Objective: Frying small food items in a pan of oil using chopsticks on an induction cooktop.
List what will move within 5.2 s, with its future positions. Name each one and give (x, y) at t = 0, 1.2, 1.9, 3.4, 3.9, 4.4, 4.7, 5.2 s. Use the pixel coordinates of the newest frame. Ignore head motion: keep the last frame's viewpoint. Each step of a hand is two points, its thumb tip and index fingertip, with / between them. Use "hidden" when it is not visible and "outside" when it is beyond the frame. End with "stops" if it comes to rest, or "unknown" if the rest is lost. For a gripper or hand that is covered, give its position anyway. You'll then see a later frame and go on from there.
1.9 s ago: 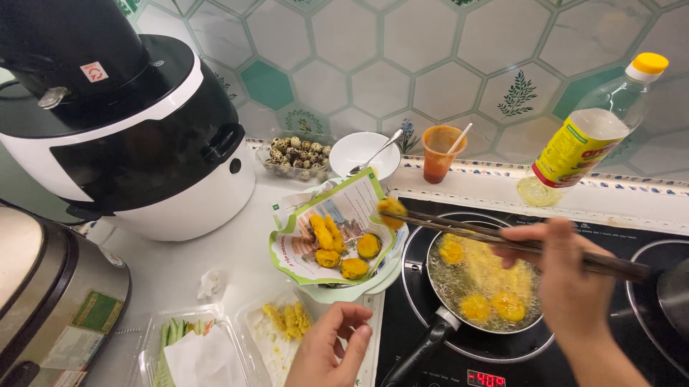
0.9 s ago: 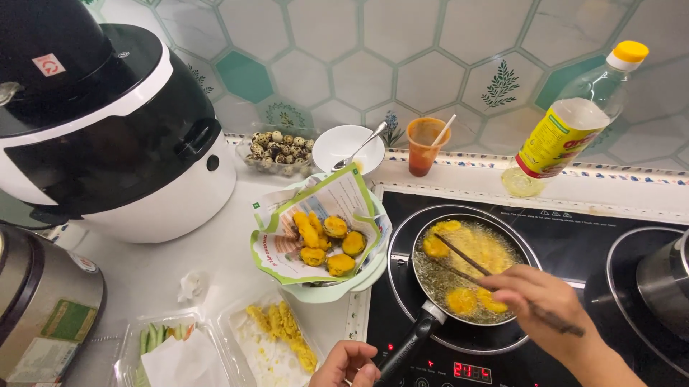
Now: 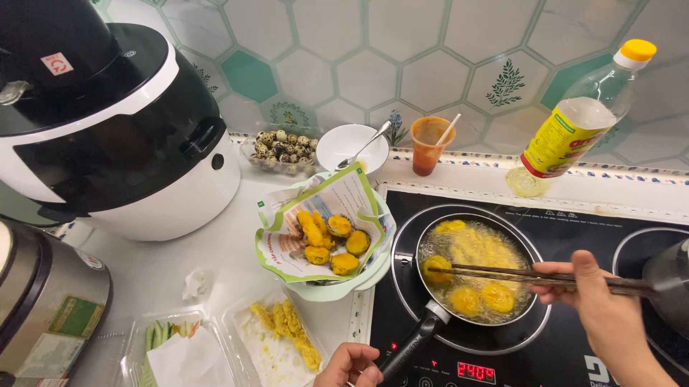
dark wooden chopsticks: (544, 278) (570, 259) (529, 336) (499, 306) (545, 266) (572, 270) (583, 276) (578, 283)
round battered slice: (436, 270) (348, 213) stops
round battered slice: (465, 301) (465, 301) (448, 284) (439, 248) (447, 247) (482, 250) (489, 256) (485, 258)
right hand: (582, 249)/(542, 269) (575, 256)/(558, 246) (531, 373)/(512, 331) (479, 335)/(471, 298) (581, 246)/(541, 257) (676, 255)/(609, 268) (673, 275)/(626, 272) (681, 272)/(619, 285)

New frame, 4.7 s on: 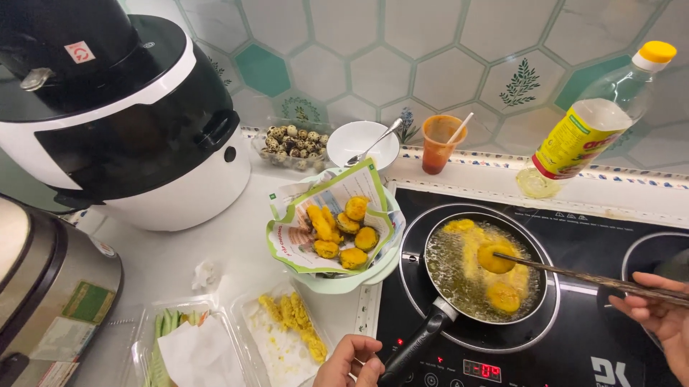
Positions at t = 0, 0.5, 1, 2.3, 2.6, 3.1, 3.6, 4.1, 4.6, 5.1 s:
dark wooden chopsticks: (592, 278) (587, 285) (536, 260) (596, 295) (606, 351) (618, 326) (610, 312) (561, 255) (600, 308) (550, 315)
round battered slice: (496, 256) (492, 258) (415, 223) (337, 266) stops
round battered slice: (503, 297) (503, 297) (503, 297) (503, 297) (503, 297) (504, 292) (477, 297) (485, 301) stops
small battered strip: (459, 226) (459, 226) (459, 226) (459, 226) (459, 226) (459, 226) (459, 226) (458, 232) (449, 245) (449, 245)
left hand: (378, 359)/(381, 350) (382, 361)/(384, 352) (376, 349)/(376, 342) (379, 363)/(381, 354) (396, 367)/(398, 358) (395, 369)/(396, 361) (395, 372)/(394, 358) (416, 385)/(396, 348) (411, 374)/(390, 350) (358, 360)/(340, 346)
right hand: (686, 279)/(637, 275) outside/(629, 288) (617, 250)/(548, 258) (626, 308)/(602, 292) (584, 356)/(572, 342) (658, 312)/(610, 321) outside/(620, 303) (588, 237)/(554, 246) (603, 292)/(589, 292) (545, 322)/(535, 309)

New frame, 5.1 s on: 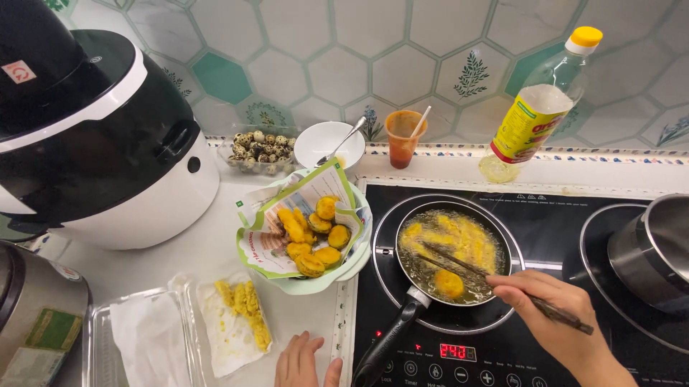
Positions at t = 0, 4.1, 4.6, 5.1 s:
dark wooden chopsticks: (504, 287) (538, 283) (541, 262) (552, 260)
right hand: (499, 294)/(491, 283) (540, 279)/(528, 275) (537, 258)/(531, 257) (558, 243)/(544, 250)

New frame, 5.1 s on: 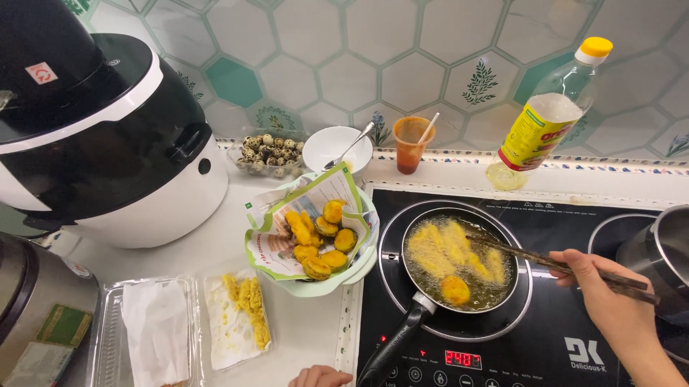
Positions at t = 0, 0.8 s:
dark wooden chopsticks: (560, 267) (589, 279)
left hand: (358, 380)/(352, 379) (297, 230)/(306, 223)
right hand: (566, 249)/(552, 256) (605, 262)/(590, 266)

